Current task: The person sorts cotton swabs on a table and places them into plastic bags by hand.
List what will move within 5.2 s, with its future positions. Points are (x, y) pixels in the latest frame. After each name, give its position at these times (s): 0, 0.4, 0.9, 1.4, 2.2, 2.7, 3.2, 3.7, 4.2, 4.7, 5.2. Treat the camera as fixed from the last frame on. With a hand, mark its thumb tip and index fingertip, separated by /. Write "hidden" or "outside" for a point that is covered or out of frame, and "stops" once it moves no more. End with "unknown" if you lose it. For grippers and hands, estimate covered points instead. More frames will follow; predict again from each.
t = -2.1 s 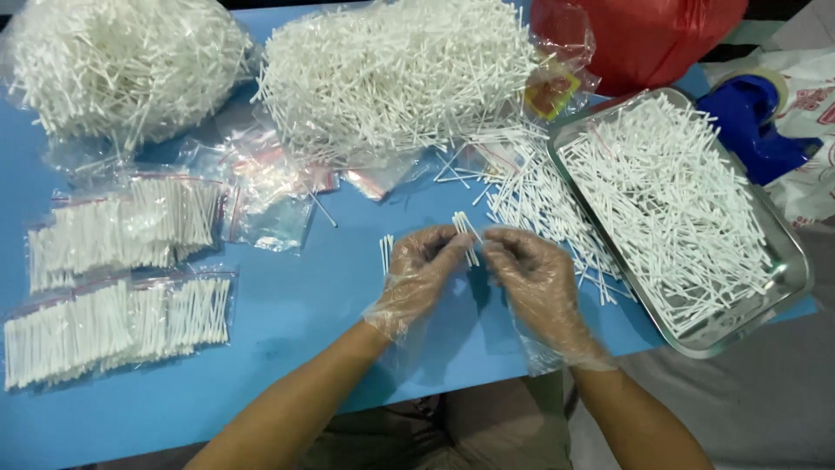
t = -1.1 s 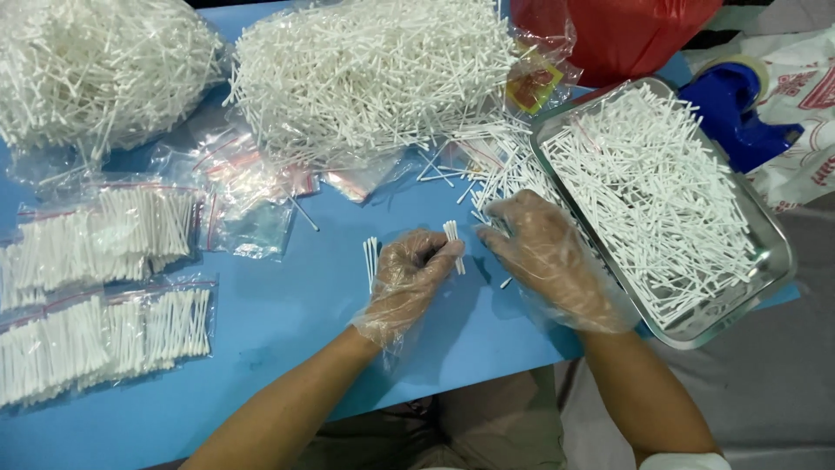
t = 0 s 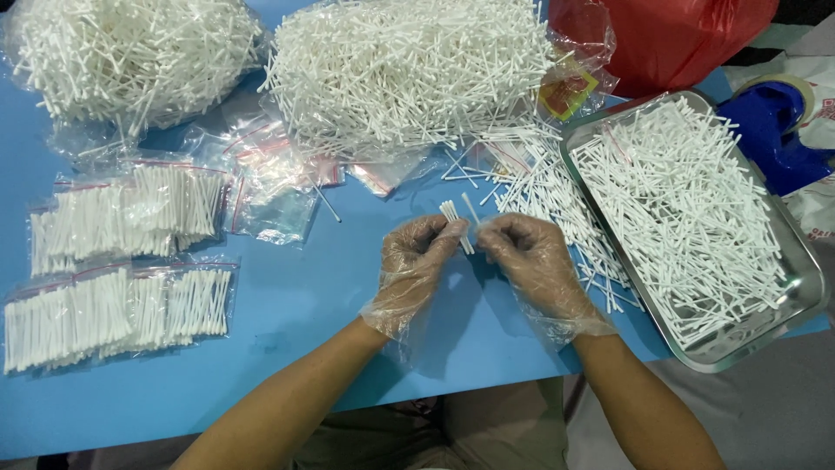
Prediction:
small bunch of cotton swabs: (457, 227) (462, 227) (471, 233) (467, 243) (421, 271) hidden hidden hidden hidden hidden hidden
small bunch of cotton swabs: hidden hidden hidden hidden hidden hidden hidden hidden (451, 208) (445, 214) (459, 229)
left hand: (462, 226)/(459, 236) (464, 235)/(467, 240) (476, 229)/(473, 236) (462, 226)/(451, 204) (380, 245)/(378, 251) (418, 235)/(411, 245) (449, 273)/(431, 276) (459, 259)/(437, 267) (457, 214)/(456, 219) (451, 220)/(455, 227) (459, 237)/(459, 257)
right hand: (479, 232)/(479, 237) (471, 242)/(473, 249) (472, 249)/(473, 262) (464, 258)/(473, 278) (427, 278)/(437, 283) (546, 246)/(550, 265) (546, 242)/(561, 247) (571, 250)/(577, 263) (464, 225)/(459, 239) (481, 209)/(471, 177) (481, 214)/(460, 175)

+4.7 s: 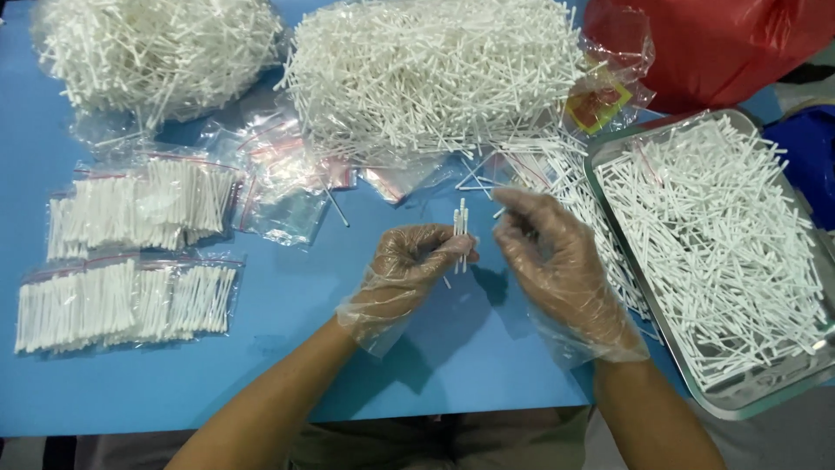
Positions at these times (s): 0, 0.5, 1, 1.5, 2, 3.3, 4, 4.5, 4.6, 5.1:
small bunch of cotton swabs: (461, 235) (475, 251) (449, 237) (448, 223) (450, 230) (457, 247) (458, 252) (457, 241) (467, 243) (477, 254)
left hand: (466, 242)/(471, 248) (474, 259)/(473, 280) (456, 250)/(459, 210) (463, 221)/(454, 256) (463, 232)/(459, 257) (458, 257)/(467, 270) (465, 256)/(475, 268) (454, 262)/(458, 274) (465, 256)/(483, 272) (462, 283)/(468, 309)
right hand: (499, 233)/(489, 199) (498, 241)/(477, 198) (473, 274)/(466, 277) (559, 251)/(562, 254) (542, 264)/(549, 272) (465, 256)/(475, 219) (443, 286)/(456, 214) (454, 272)/(470, 202) (465, 261)/(463, 236) (458, 252)/(460, 273)

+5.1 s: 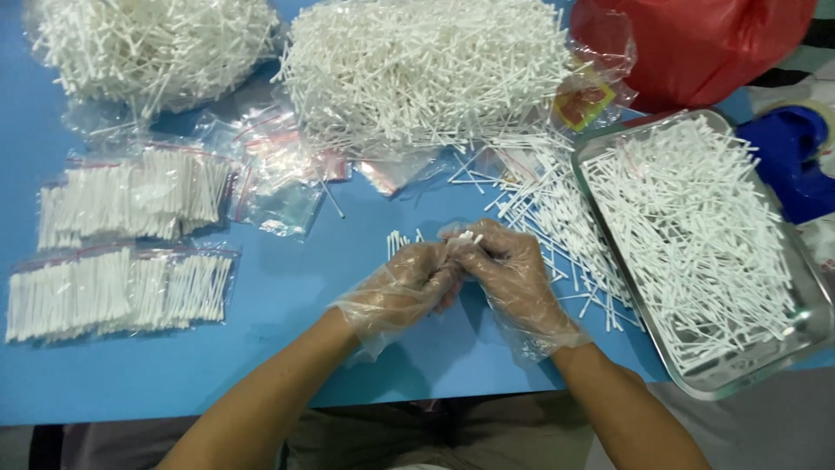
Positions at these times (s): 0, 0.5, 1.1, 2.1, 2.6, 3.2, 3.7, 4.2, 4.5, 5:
small bunch of cotton swabs: (466, 243) (450, 261) (475, 233) (455, 228) (446, 215) (437, 217) (450, 222) (457, 230) (463, 233) (478, 246)
left hand: (450, 271)/(456, 297) (363, 233)/(357, 250) (461, 248)/(467, 273) (454, 234)/(464, 253) (448, 226)/(460, 242) (443, 222)/(455, 237) (454, 227)/(461, 249) (461, 237)/(467, 256) (470, 239)/(471, 260) (479, 264)/(474, 281)
right hand: (448, 240)/(449, 260) (440, 240)/(458, 270) (457, 232)/(465, 251) (534, 257)/(531, 242) (497, 214)/(495, 216) (478, 250)/(473, 261) (466, 256)/(463, 264) (460, 255)/(459, 262) (496, 241)/(502, 189) (462, 249)/(461, 257)

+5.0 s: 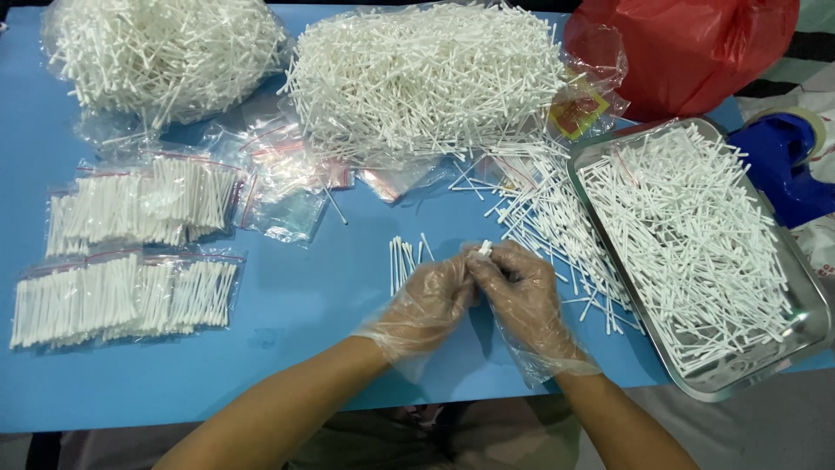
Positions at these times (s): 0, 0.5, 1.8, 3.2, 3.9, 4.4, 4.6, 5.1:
small bunch of cotton swabs: (483, 253) (475, 260) (435, 265) hidden hidden hidden hidden hidden
small bunch of cotton swabs: hidden hidden hidden hidden (456, 228) (465, 225) (449, 216) (446, 214)
left hand: (484, 271)/(480, 287) (441, 256)/(420, 258) (402, 255)/(395, 267) (445, 253)/(457, 241) (447, 224)/(454, 184) (439, 236)/(442, 238) (431, 227)/(432, 238) (432, 222)/(440, 234)
right hand: (467, 257)/(467, 265) (467, 240)/(484, 274) (448, 264)/(446, 260) (533, 259)/(534, 261) (478, 236)/(468, 235) (495, 219)/(485, 206) (509, 238)/(498, 234) (502, 209)/(509, 204)

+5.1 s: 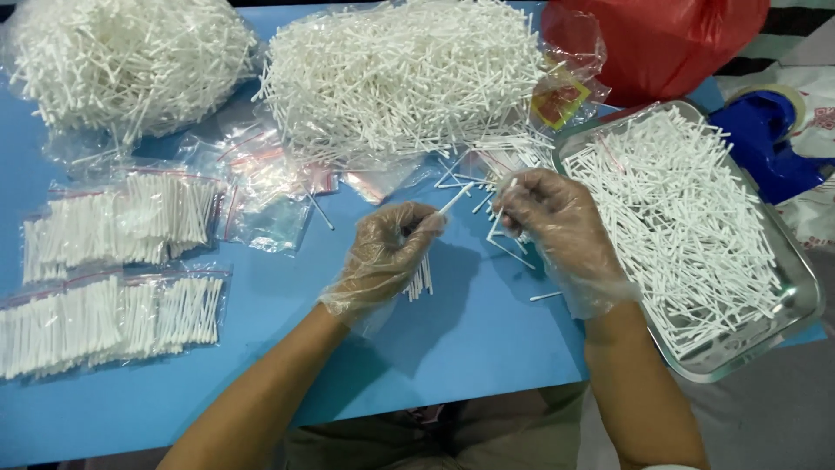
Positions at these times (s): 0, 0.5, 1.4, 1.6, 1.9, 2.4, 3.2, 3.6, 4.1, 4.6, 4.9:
small bunch of cotton swabs: (447, 206) (457, 220) (455, 216) (450, 215) (445, 214) (447, 213) (436, 204) (441, 209) (450, 215) stops
left hand: (433, 214)/(442, 227) (455, 226)/(461, 236) (458, 229)/(465, 244) (454, 227)/(460, 243) (449, 225)/(458, 239) (452, 227)/(460, 237) (442, 219)/(444, 216) (443, 231)/(451, 218) (443, 231)/(451, 225) (441, 233)/(450, 233) (446, 229)/(452, 240)
right hand: (504, 198)/(510, 193) (470, 206)/(475, 210) (495, 211)/(495, 205) (495, 245)/(496, 231) (500, 256)/(501, 247) (491, 220)/(486, 189) (462, 222)/(459, 225) (451, 227)/(447, 235) (442, 237)/(446, 247) (446, 237)/(454, 239) (428, 257)/(462, 164)

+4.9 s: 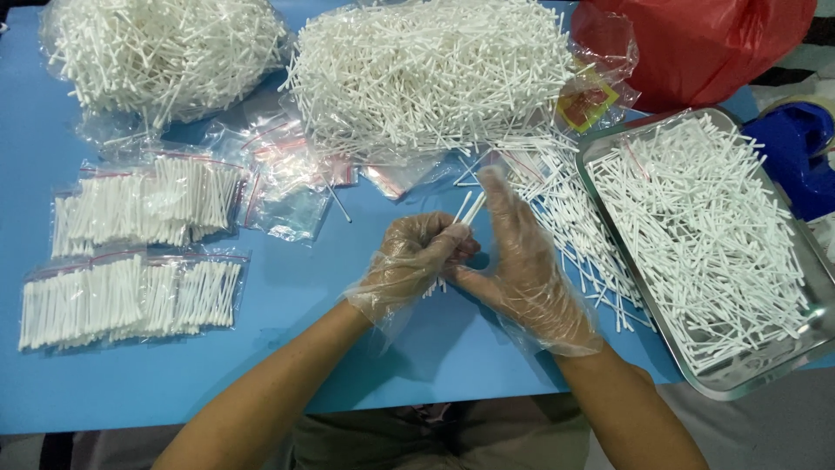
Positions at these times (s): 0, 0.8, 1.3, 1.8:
small bunch of cotton swabs: (465, 217) (479, 232) (444, 259) (438, 259)
left hand: (462, 230)/(468, 241) (459, 249)/(452, 261) (397, 257)/(389, 272) (415, 263)/(403, 290)
right hand: (443, 257)/(482, 165) (470, 221)/(474, 244) (453, 250)/(452, 249) (450, 263)/(443, 248)

